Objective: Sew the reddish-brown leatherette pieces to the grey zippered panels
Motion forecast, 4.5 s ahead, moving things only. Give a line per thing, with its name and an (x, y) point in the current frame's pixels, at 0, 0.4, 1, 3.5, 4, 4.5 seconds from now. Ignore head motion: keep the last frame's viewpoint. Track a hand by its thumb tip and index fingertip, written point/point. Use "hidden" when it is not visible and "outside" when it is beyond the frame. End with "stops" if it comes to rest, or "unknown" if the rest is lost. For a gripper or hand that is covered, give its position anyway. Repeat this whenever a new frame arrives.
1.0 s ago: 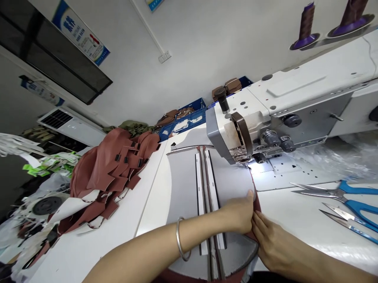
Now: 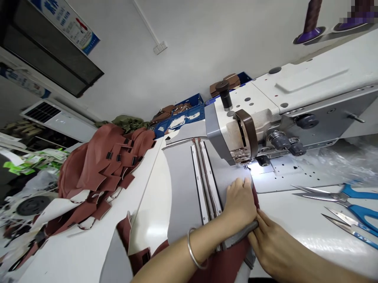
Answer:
grey panel with reddish-brown leatherette strip attached: (210, 198) (208, 196) (205, 182) (194, 164) (192, 190) (197, 168)
left hand: (250, 204)/(250, 185) (249, 211)/(249, 197) (244, 190)/(248, 189) unknown
right hand: (253, 246)/(244, 230) (258, 244)/(246, 229) (255, 214)/(243, 204) unknown

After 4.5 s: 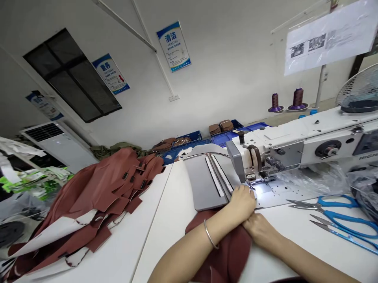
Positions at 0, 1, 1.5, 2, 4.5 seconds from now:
grey panel with reddish-brown leatherette strip attached: (216, 185) (220, 186) (219, 185) (217, 187) (211, 197)
left hand: (252, 199)/(253, 197) (246, 193)/(250, 194) (252, 195)/(253, 196) (245, 192)/(244, 190) unknown
right hand: (247, 223)/(242, 227) (265, 208)/(265, 217) (265, 209)/(261, 214) (263, 216)/(256, 210) (265, 217)/(253, 207)

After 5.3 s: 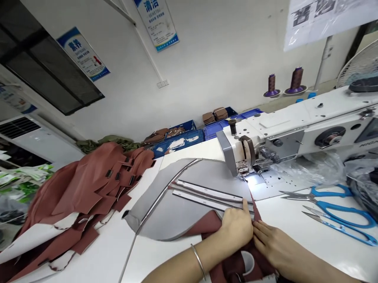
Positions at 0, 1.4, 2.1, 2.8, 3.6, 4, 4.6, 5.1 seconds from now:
left hand: (247, 224)/(244, 199) (248, 206)/(248, 189) (248, 200)/(247, 186) (245, 195)/(244, 189) (244, 192)/(245, 191) (244, 192)/(245, 189) (247, 196)/(248, 196) (245, 191)/(247, 195)
right hand: (258, 247)/(249, 236) (256, 223)/(245, 216) (255, 224)/(247, 215) (252, 218)/(244, 209) (253, 224)/(250, 220) (252, 223)/(249, 219) (255, 215)/(251, 213) (251, 206)/(244, 203)

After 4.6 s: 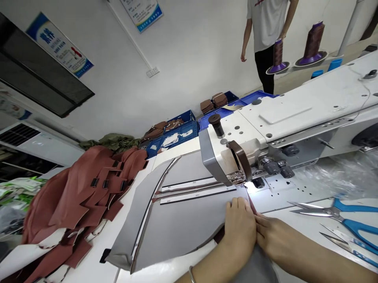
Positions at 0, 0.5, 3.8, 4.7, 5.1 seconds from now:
grey panel with reddish-brown leatherette strip attached: (186, 211) (186, 211) (185, 197) (185, 205) (184, 203)
left hand: (246, 211)/(248, 209) (243, 202)/(247, 206) (241, 202)/(244, 206) (241, 199)/(246, 204) (239, 197)/(239, 196)
right hand: (256, 238)/(251, 235) (251, 227)/(242, 221) (250, 229)/(246, 229) (254, 225)/(240, 213) (249, 221)/(244, 210)

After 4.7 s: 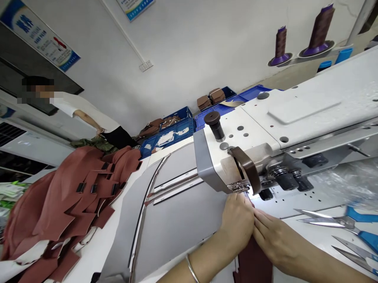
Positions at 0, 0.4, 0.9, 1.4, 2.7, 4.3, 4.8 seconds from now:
grey panel with reddish-brown leatherette strip attached: (180, 214) (179, 212) (181, 219) (182, 225) (184, 258) (184, 276) (187, 264)
left hand: (243, 206)/(247, 211) (241, 205)/(241, 203) (244, 218)/(244, 216) (242, 213)/(242, 202) (243, 253)/(238, 217) unknown
right hand: (259, 237)/(243, 223) (252, 232)/(246, 219) (254, 231)/(244, 219) unknown

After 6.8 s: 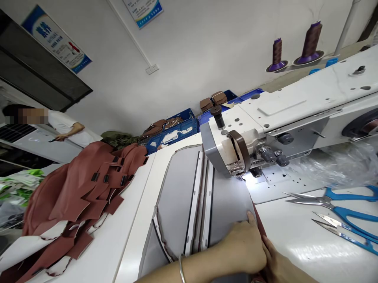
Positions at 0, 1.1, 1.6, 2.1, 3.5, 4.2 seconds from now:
grey panel with reddish-brown leatherette strip attached: (200, 220) (199, 203) (199, 211) (198, 224) (198, 211) (196, 196)
left hand: (260, 254)/(253, 217) (244, 205)/(246, 191) (255, 219)/(247, 195) (271, 277)/(262, 238) (255, 239)/(253, 215) (247, 211)/(247, 197)
right hand: (255, 265)/(237, 251) (253, 230)/(240, 229) unknown

